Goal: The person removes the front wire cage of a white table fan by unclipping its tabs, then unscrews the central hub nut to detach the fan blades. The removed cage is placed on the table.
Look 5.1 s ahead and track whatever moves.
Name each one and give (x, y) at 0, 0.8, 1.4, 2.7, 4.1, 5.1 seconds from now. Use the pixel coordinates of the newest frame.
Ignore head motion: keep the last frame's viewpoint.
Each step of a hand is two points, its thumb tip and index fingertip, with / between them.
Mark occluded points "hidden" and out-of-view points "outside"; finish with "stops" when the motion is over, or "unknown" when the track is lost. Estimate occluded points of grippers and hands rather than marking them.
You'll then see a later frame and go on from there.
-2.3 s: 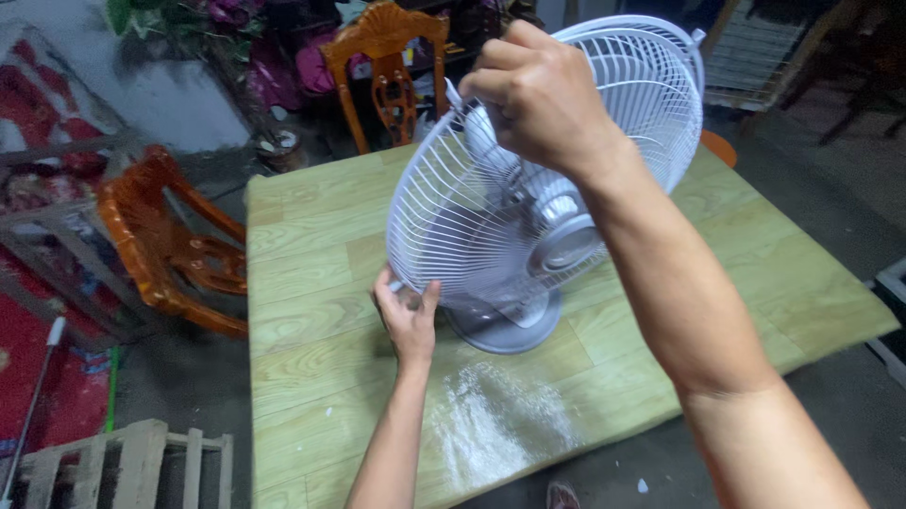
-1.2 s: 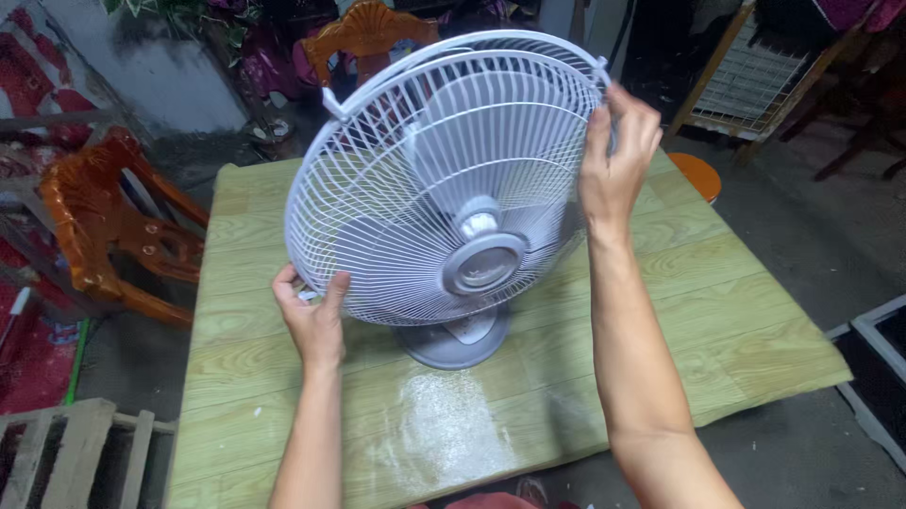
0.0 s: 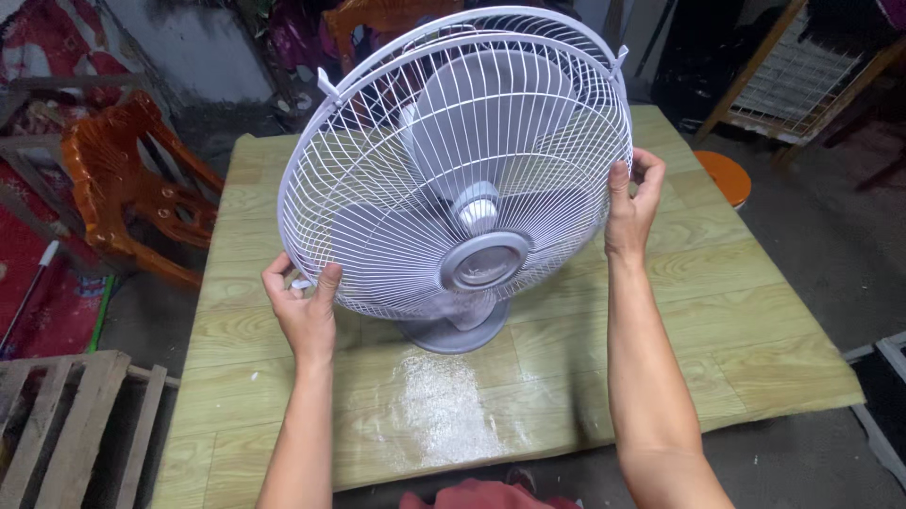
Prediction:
white front wire cage: (467, 205) (474, 221) (540, 261) (708, 313) (706, 329) (706, 329)
left hand: (334, 268)/(294, 252) (353, 284)/(312, 271) (426, 332)/(389, 309) (616, 321)/(617, 309) (477, 272)/(480, 255) (456, 216)/(431, 235)
right hand: (616, 167)/(627, 155) (617, 186)/(630, 175) (711, 225)/(685, 224) (815, 359)/(825, 344) (533, 249)/(527, 245) (467, 221)/(501, 225)

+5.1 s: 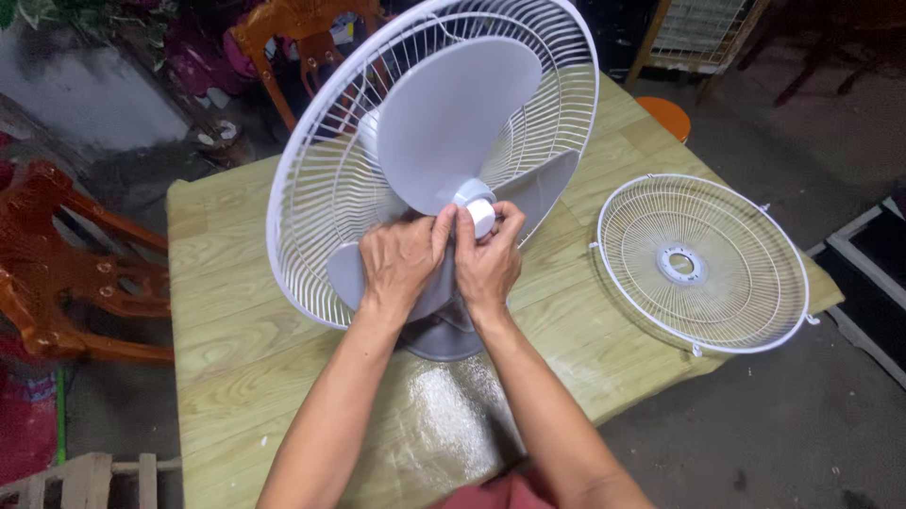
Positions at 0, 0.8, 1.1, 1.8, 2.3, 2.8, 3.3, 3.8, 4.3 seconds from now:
white hub nut: (480, 218) (475, 213) (471, 208) (465, 202) (466, 203) (460, 207) (464, 212) (475, 219) (468, 216)
left hand: (452, 211)/(429, 237) (451, 212)/(441, 220) (454, 208)/(438, 218) stops
right hand: (461, 213)/(495, 209) (462, 218)/(493, 211) (455, 221)/(492, 208) (453, 224)/(484, 200) (453, 235)/(483, 200) (453, 234)/(474, 205) (455, 239)/(482, 203) (459, 216)/(491, 206) (451, 227)/(486, 208)

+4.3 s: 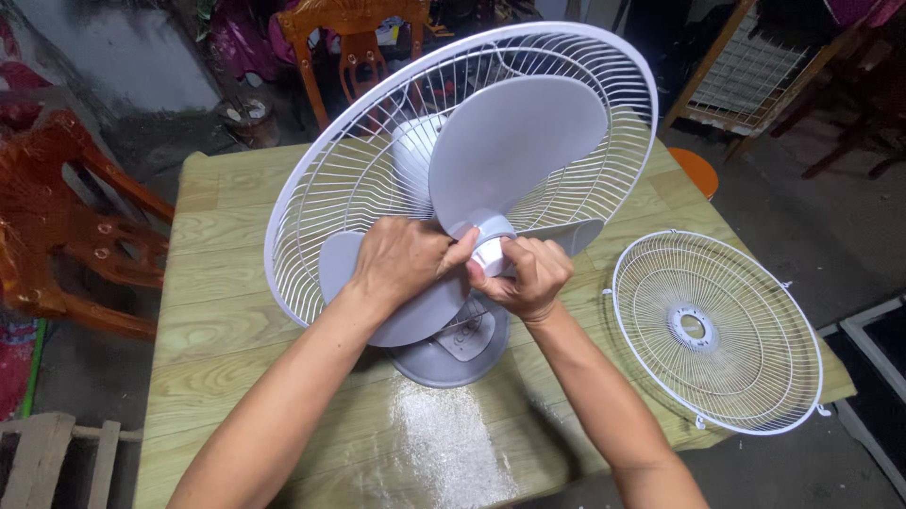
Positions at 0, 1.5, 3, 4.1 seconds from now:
left hand: (474, 238)/(449, 246) (458, 243)/(476, 238) (474, 234)/(438, 249) (464, 232)/(436, 242)
right hand: (468, 258)/(508, 245) (462, 276)/(502, 244) (532, 238)/(458, 281) (528, 227)/(461, 272)

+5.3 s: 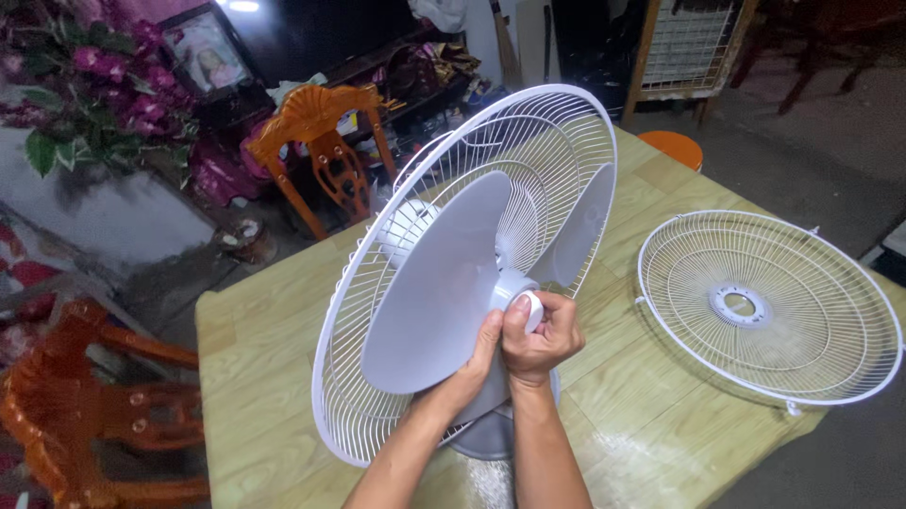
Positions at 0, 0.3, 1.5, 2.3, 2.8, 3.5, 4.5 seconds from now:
left hand: (497, 315)/(483, 286) (497, 315)/(474, 278) (499, 314)/(484, 289) (499, 310)/(487, 292) (497, 311)/(488, 298) stops
right hand: (521, 296)/(535, 299) (521, 299)/(536, 301) (513, 305)/(535, 296) (506, 308)/(532, 290) (505, 312)/(532, 293) (516, 293)/(532, 299) (492, 337)/(525, 299)

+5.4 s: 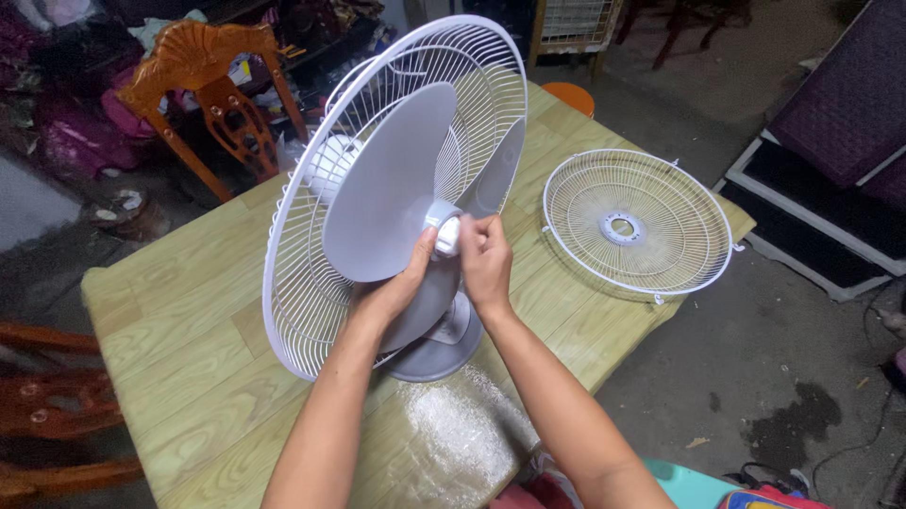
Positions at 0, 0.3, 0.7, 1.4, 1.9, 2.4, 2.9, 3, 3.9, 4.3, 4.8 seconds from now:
left hand: (432, 233)/(419, 223) (432, 234)/(422, 224) (434, 233)/(423, 223) (442, 251)/(431, 232) (446, 245)/(423, 241) (447, 247)/(430, 246) (450, 243)/(424, 236) stops
right hand: (463, 221)/(469, 230) (448, 263)/(459, 229) (446, 253)/(464, 219) (455, 257)/(450, 233) (440, 260)/(446, 252) (458, 250)/(464, 215) (456, 254)/(471, 198) (461, 251)/(453, 223) (466, 245)/(447, 233) (459, 253)/(459, 217) (449, 257)/(460, 207)

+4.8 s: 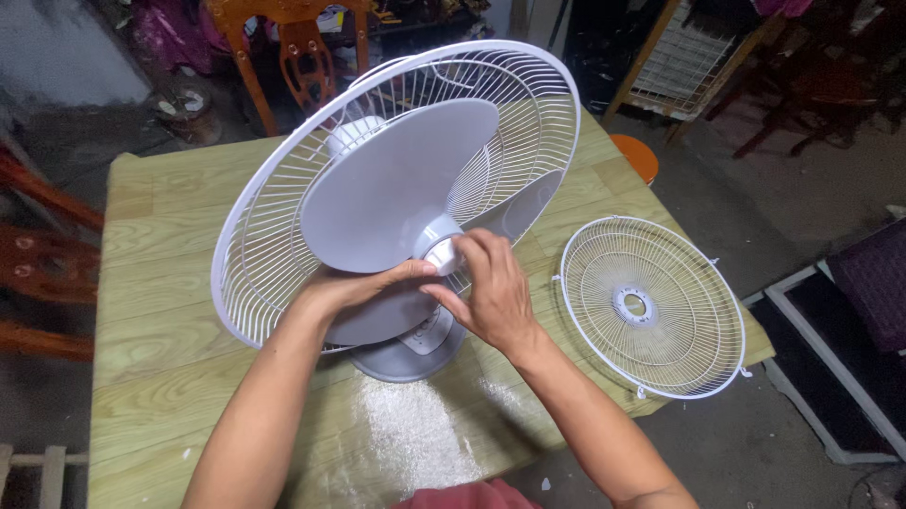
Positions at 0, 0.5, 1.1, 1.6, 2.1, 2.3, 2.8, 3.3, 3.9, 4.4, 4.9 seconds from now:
right hand: (431, 286)/(459, 241) (446, 275)/(436, 251) (431, 278)/(454, 238) (426, 280)/(462, 260) (440, 276)/(441, 251) (438, 278)/(454, 252) (431, 274)/(464, 253) (437, 279)/(456, 248) (448, 276)/(440, 250) (438, 271)/(459, 259) (453, 276)/(433, 252)

